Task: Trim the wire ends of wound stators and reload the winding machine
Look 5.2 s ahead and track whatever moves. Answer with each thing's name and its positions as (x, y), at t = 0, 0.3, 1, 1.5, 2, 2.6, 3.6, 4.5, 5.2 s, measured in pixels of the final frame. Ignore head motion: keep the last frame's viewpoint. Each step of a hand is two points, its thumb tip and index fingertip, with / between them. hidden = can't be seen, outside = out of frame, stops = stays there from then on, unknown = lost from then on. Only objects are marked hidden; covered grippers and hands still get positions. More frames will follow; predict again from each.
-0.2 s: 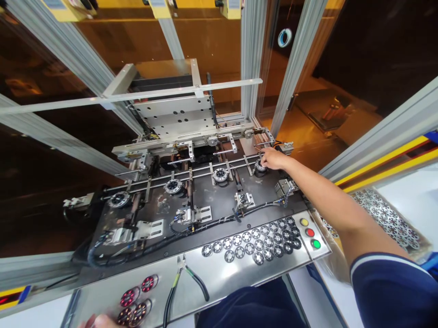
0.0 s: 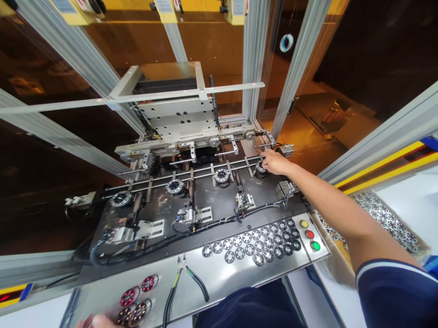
right hand: (261, 169)/(260, 164) (277, 173)/(261, 167) (243, 175)/(224, 174) (237, 175)/(221, 178) (241, 176)/(223, 178) (196, 186)/(176, 187) (127, 202)/(102, 202) (308, 261)/(317, 245) (304, 248)/(309, 236)

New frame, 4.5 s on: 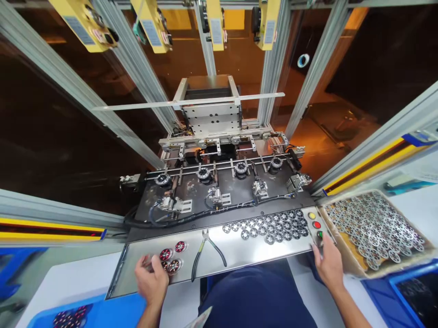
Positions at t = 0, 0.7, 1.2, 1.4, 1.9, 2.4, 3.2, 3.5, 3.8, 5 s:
left hand: (156, 255)/(146, 254) (159, 256)/(143, 255) (156, 256)/(146, 254) (155, 257)/(149, 254) (155, 257)/(152, 255) (156, 258)/(158, 255) stops
right hand: (313, 246)/(322, 232) (310, 235)/(315, 226) (310, 234)/(310, 226) stops

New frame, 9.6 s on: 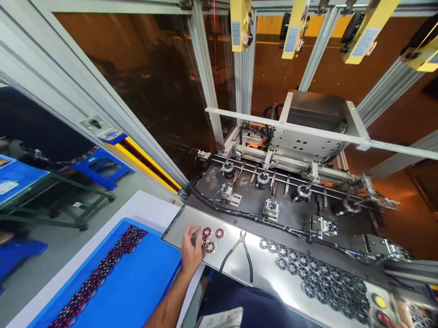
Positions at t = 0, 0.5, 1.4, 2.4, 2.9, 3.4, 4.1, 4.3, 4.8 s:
left hand: (198, 233)/(193, 224) (172, 241)/(171, 244) (222, 180)/(225, 169) (226, 183)/(231, 168) (245, 190)/(245, 174) (259, 193)/(264, 180) (260, 195)/(265, 180) (260, 196)/(267, 181) (286, 192)/(284, 179)

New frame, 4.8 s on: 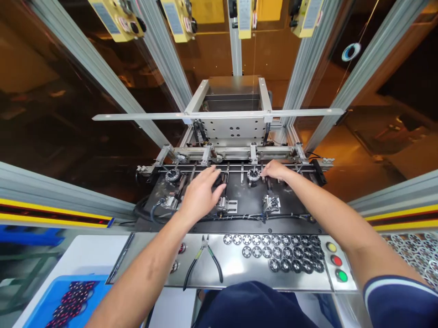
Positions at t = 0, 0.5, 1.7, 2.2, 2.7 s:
left hand: (222, 184)/(221, 171) (256, 196)/(255, 184) (284, 186)/(292, 176) (287, 195)/(299, 178) (286, 193)/(298, 178)
right hand: (257, 175)/(259, 174) (254, 172)/(257, 172) (300, 171)/(303, 170) (297, 172)/(300, 170) (301, 165)/(304, 166)

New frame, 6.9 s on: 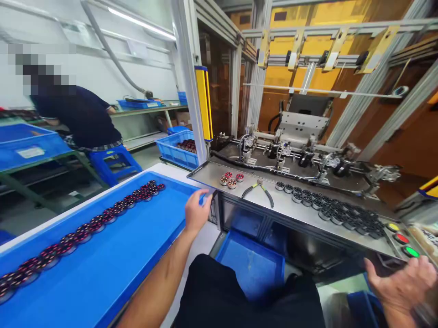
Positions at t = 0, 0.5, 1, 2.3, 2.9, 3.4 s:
copper-wound stator with wire ends: (224, 180) (220, 177) (224, 218) (276, 291) (276, 297) (283, 300)
left hand: (212, 197)/(209, 192) (229, 179)/(223, 169) (231, 225)/(225, 209) (280, 311)/(269, 264) (285, 321)/(274, 265) (284, 316)/(287, 288)
right hand: (360, 254)/(416, 251) (333, 277)/(357, 269) (287, 274)/(290, 289) outside (285, 320)/outside (292, 316)/(302, 318)

